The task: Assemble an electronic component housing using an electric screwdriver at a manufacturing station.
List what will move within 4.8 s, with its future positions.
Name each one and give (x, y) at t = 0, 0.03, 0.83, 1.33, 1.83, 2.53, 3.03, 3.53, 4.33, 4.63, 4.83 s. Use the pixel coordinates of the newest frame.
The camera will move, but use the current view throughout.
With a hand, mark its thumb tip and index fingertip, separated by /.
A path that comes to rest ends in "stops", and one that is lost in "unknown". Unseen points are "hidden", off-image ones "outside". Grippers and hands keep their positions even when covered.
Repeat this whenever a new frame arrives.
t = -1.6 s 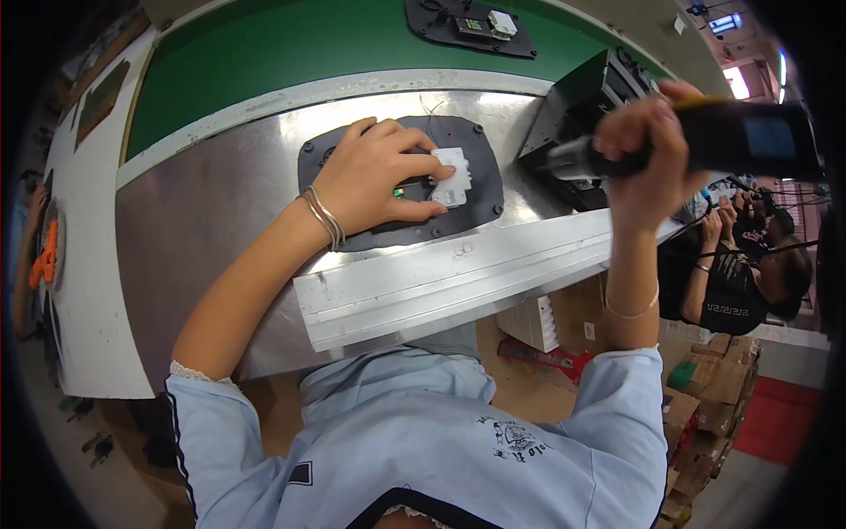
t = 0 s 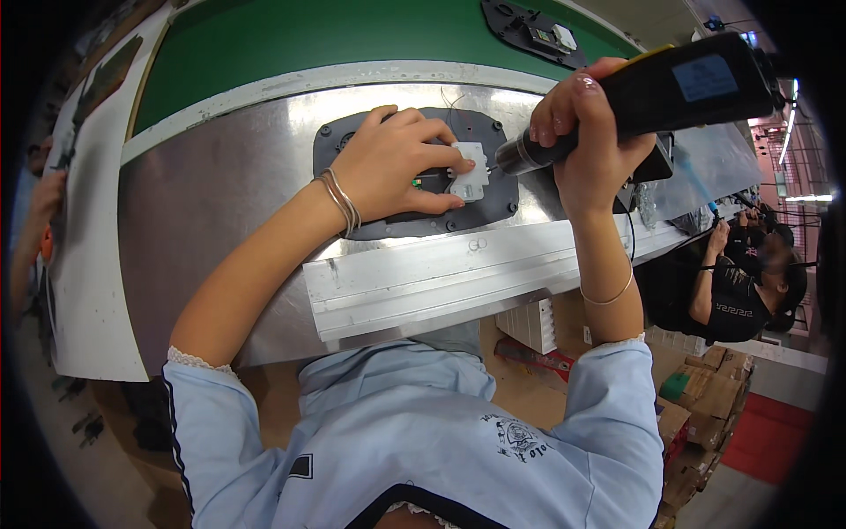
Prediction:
black and yellow electric screwdriver: (641, 101) (640, 98) (725, 158) (709, 164) (597, 54) (570, 43) (695, 125) (718, 158) (618, 80) (602, 78) (597, 75)
left hand: (451, 201)/(457, 169) (453, 201)/(458, 170) (448, 201)/(453, 168) (454, 198)/(457, 129) (462, 204)/(455, 120) unknown
right hand: (579, 78)/(577, 65) (577, 78)/(575, 65) (705, 127)/(708, 122) (682, 131)/(676, 101) (532, 39)/(523, 18) (502, 38)/(496, 26) (661, 93)/(645, 56) (702, 130)/(707, 119) (551, 66)/(541, 34) (541, 63)/(534, 38) (532, 63)/(526, 42)

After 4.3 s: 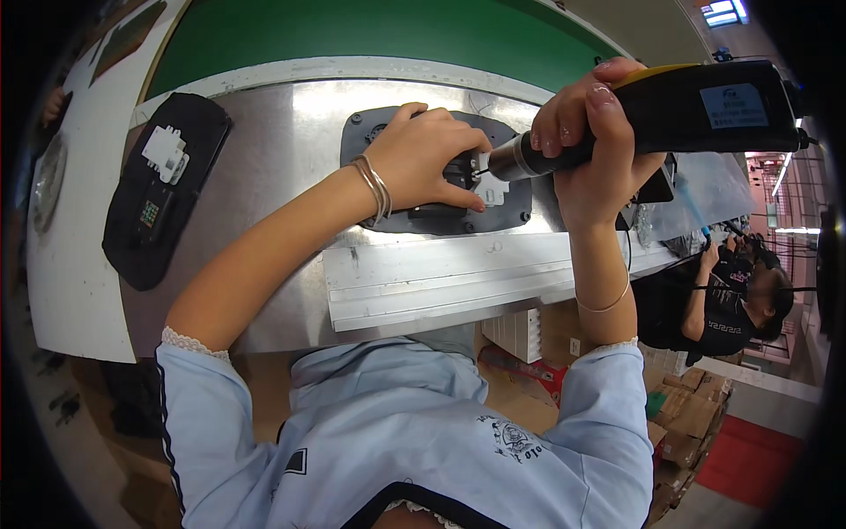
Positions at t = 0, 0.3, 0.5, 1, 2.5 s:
black and yellow electric screwdriver: (654, 116) (640, 111) (636, 109) (663, 136) (723, 195)
black plastic housing with white module: (438, 171) (436, 170) (436, 170) (439, 169) (496, 29)
black plastic housing with white module: (164, 189) (164, 189) (164, 189) (164, 189) (435, 169)
left hand: (479, 210)/(482, 154) (481, 209)/(481, 156) (478, 206)/(480, 158) (474, 202)/(480, 152) (455, 189)/(469, 156)
right hand: (600, 94)/(594, 64) (590, 90)/(586, 66) (581, 88)/(579, 68) (614, 112)/(608, 80) (706, 169)/(707, 159)

